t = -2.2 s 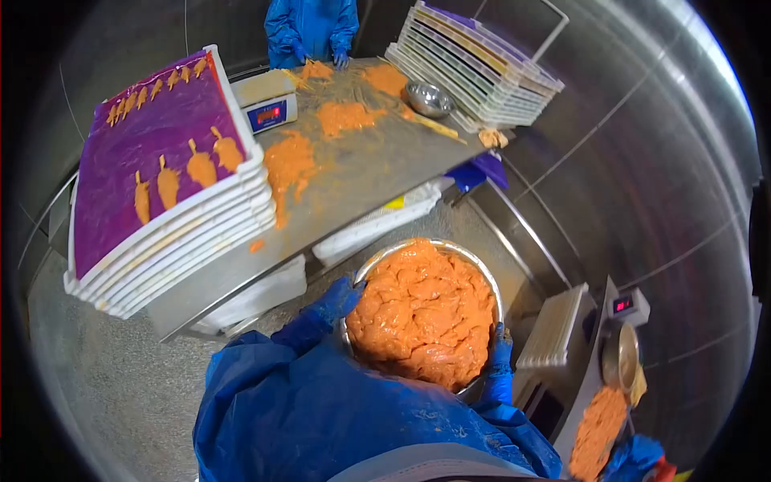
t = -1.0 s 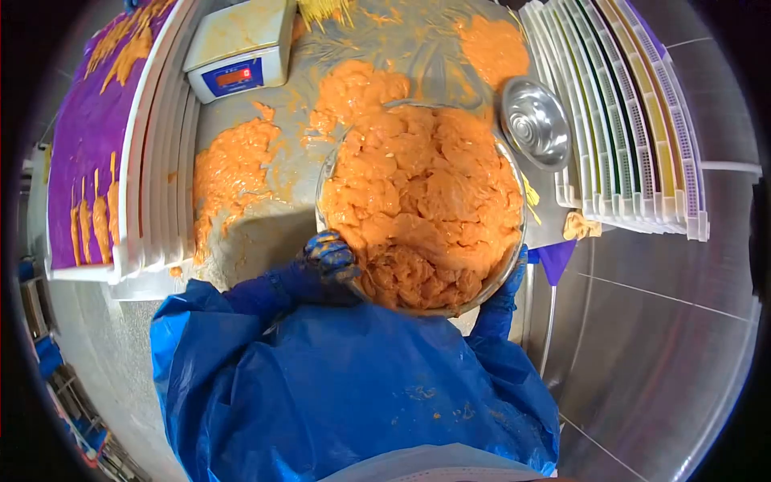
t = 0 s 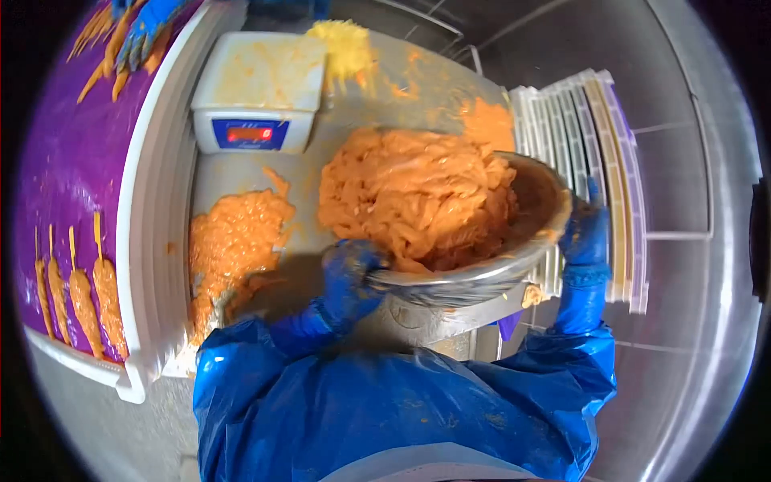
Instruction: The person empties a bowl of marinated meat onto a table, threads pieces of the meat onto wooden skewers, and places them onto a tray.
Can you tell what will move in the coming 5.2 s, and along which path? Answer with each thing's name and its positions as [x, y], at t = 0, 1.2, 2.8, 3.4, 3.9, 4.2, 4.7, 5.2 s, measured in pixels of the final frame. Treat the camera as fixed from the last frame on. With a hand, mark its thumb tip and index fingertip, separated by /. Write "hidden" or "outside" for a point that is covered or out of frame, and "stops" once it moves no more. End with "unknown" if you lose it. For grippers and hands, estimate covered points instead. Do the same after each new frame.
large steel bowl: [470, 235] [606, 197] [657, 263] [660, 265] [662, 268] hidden hidden hidden
heap of marinated meat: [422, 199] [373, 184] [402, 185] [387, 211] stops
wooden skewer: hidden hidden [506, 288] [488, 289] [354, 297] [386, 284] [358, 299] [338, 294]
piece of marinated meat: hidden hidden hidden hidden [304, 268] [317, 312] [317, 306] [324, 302]
left hand: [390, 270]/[376, 260] [504, 282]/[526, 260] [428, 258]/[451, 247] [342, 300]/[352, 280] [305, 279]/[306, 257] [299, 330]/[305, 308] [302, 326]/[313, 306] [313, 325]/[327, 312]
right hand: [586, 197]/[566, 180] [716, 296]/[710, 241] [656, 306]/[658, 297] [494, 291]/[497, 290] [386, 300]/[381, 293] [392, 288]/[392, 274] [383, 314]/[370, 304] [375, 304]/[364, 296]

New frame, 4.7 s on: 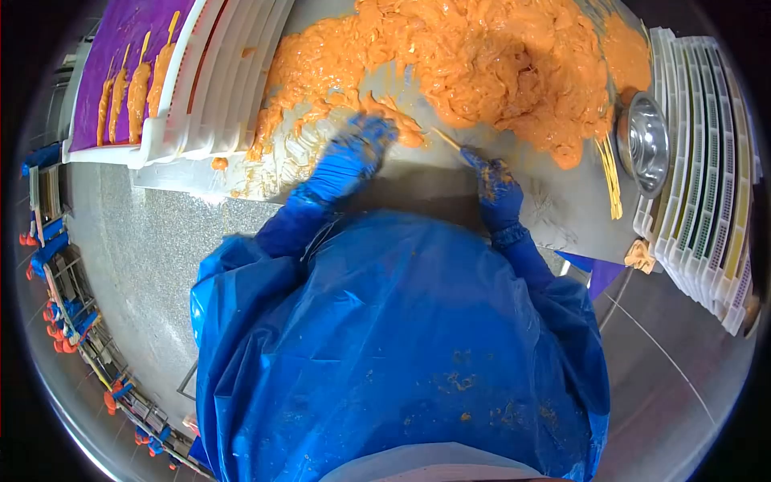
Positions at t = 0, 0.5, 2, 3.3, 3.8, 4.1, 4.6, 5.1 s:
wooden skewer: [453, 143] [431, 130] [475, 144] [431, 145] [426, 144] [421, 142] stops
left hand: [375, 149]/[395, 126] [390, 155]/[411, 140] [378, 141]/[385, 121] [410, 148]/[420, 132] [393, 143]/[402, 125] [393, 140]/[400, 123] [378, 138]/[385, 120] [378, 144]/[390, 126]
right hand: [478, 176]/[466, 158] [473, 159]/[462, 145] [502, 184]/[497, 169] [473, 165]/[462, 153] [461, 163]/[455, 154] [450, 156]/[446, 148] [446, 157]/[443, 149] [437, 154]/[433, 146]

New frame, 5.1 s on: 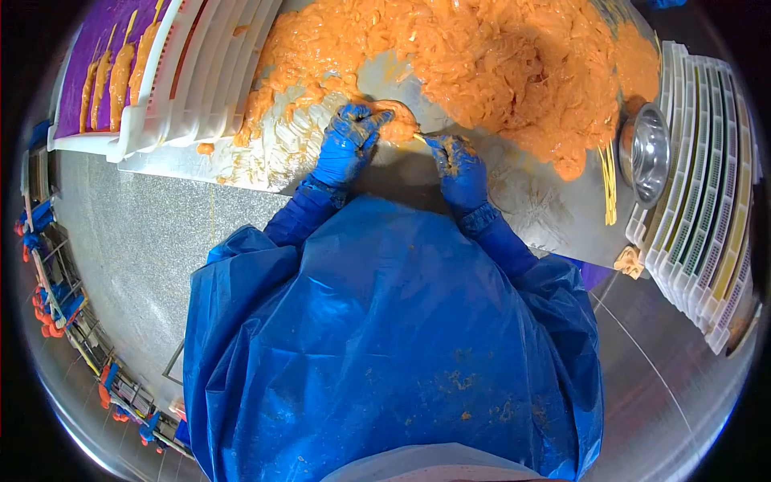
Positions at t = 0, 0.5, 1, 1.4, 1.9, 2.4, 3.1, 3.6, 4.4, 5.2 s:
wooden skewer: [414, 135] [417, 136] [420, 137] [433, 143] [430, 144] hidden [85, 58] stops
piece of marinated meat: [395, 124] [406, 135] [399, 126] [412, 136] [411, 140] hidden [78, 94] stops
piece of marinated meat: hidden hidden hidden hidden hidden hidden hidden hidden [410, 143] [387, 130]
left hand: [375, 134]/[389, 116] [409, 157]/[415, 107] [407, 151]/[391, 100] [422, 162]/[408, 114] [415, 159]/[414, 107] [247, 180]/[241, 145] [233, 182]/[242, 154] [477, 147]/[512, 123] [405, 153]/[413, 135] [373, 148]/[373, 126]

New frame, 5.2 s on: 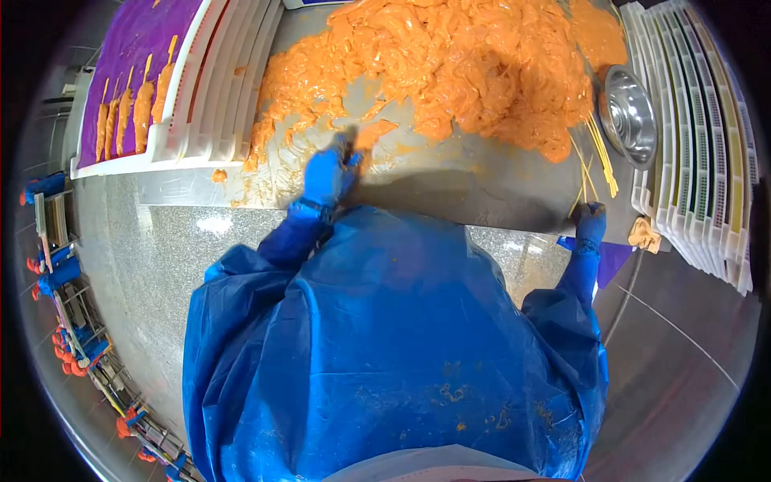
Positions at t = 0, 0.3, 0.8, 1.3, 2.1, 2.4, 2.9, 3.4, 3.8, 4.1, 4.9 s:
wooden skewer: hidden [607, 171] [605, 172] [428, 168] [422, 164] [417, 161] [411, 157] [408, 156] [404, 155] [398, 151] [391, 152]
piece of marinated meat: [371, 136] [377, 169] [371, 140] [386, 152] [386, 153] [383, 152] [380, 152] [380, 151] [374, 149] stops
left hand: [361, 153]/[359, 135] [377, 161]/[389, 150] [369, 172]/[382, 156] [379, 153]/[385, 142] [382, 155]/[390, 143] [375, 149]/[384, 138] [369, 153]/[375, 140] [372, 153]/[378, 138] [356, 149]/[360, 133] stops
right hand: [584, 203]/[587, 201] [614, 202]/[614, 187] [609, 195]/[607, 179] [463, 187]/[457, 180] [454, 179]/[451, 173] [447, 175]/[444, 170] [444, 168]/[441, 163] [441, 165]/[438, 161] [434, 164]/[433, 161] [428, 159]/[428, 156] [403, 161]/[406, 157]

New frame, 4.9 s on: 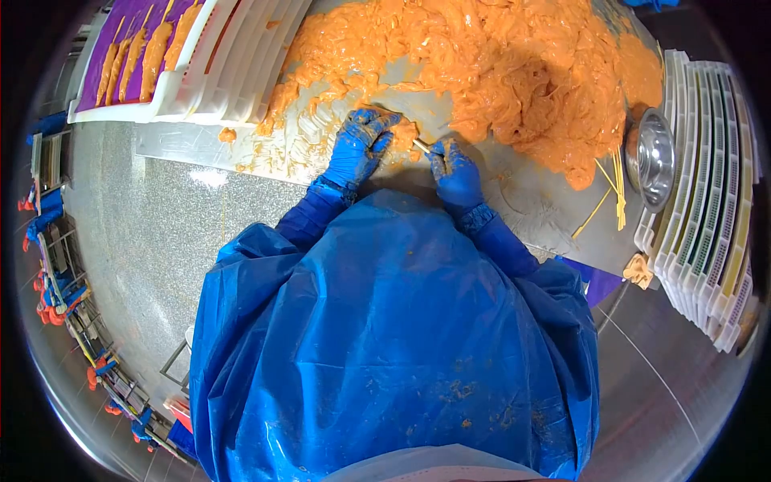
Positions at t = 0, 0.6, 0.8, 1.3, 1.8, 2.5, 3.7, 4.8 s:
wooden skewer: [419, 143] [422, 140] [424, 141] [428, 139] [421, 139] [421, 139] hidden [109, 42]
piece of marinated meat: [402, 135] [401, 134] [401, 133] [402, 132] [398, 132] [408, 138] [374, 125] [97, 76]
left hand: [388, 136]/[397, 118] [385, 128]/[395, 115] [381, 123]/[390, 110] [380, 124]/[389, 112] [378, 126]/[389, 115] [415, 154]/[419, 115] [364, 158]/[374, 112] [273, 147]/[286, 123]
right hand: [431, 157]/[436, 152] [446, 158]/[446, 153] [449, 157]/[448, 152] [459, 155]/[454, 149] [444, 147]/[445, 144] [436, 149]/[436, 142] [469, 138]/[464, 137] unknown

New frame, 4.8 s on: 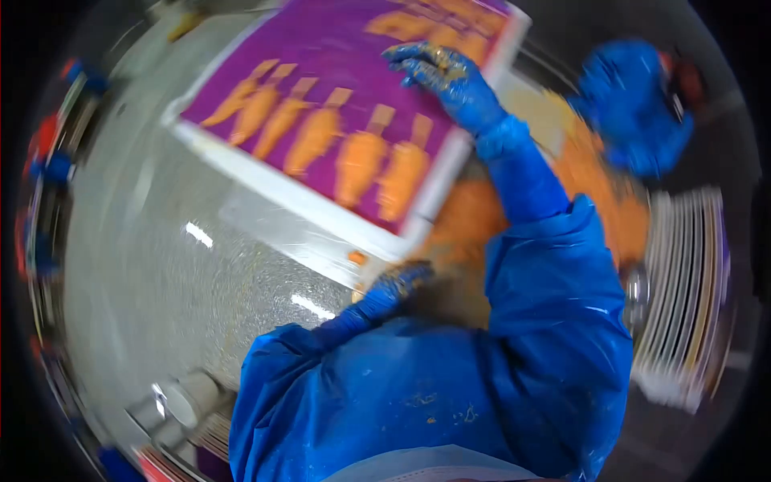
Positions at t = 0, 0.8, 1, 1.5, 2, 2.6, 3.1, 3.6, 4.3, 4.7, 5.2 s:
wooden skewer: hidden [602, 338] [595, 339] [597, 341] [556, 302] [523, 292] [517, 298] [512, 292] [512, 291] [510, 282] [506, 276]
piece of marinated meat: hidden [511, 266] [512, 272] [507, 282] [525, 288] [510, 300] stops
left hand: [418, 287]/[432, 271] [506, 271]/[510, 261] [510, 270]/[508, 264] [501, 276]/[516, 270] [525, 308]/[519, 294] [493, 297]/[504, 291] [500, 313]/[513, 306] stops
right hand: [406, 74]/[394, 56] [586, 348]/[591, 348] [587, 351]/[590, 352] [589, 354]/[588, 355] [554, 326]/[557, 322] [527, 314]/[527, 310] [529, 318]/[530, 310] [521, 311]/[517, 296] [521, 310]/[513, 297] [522, 304]/[515, 292] [518, 290]/[508, 280]

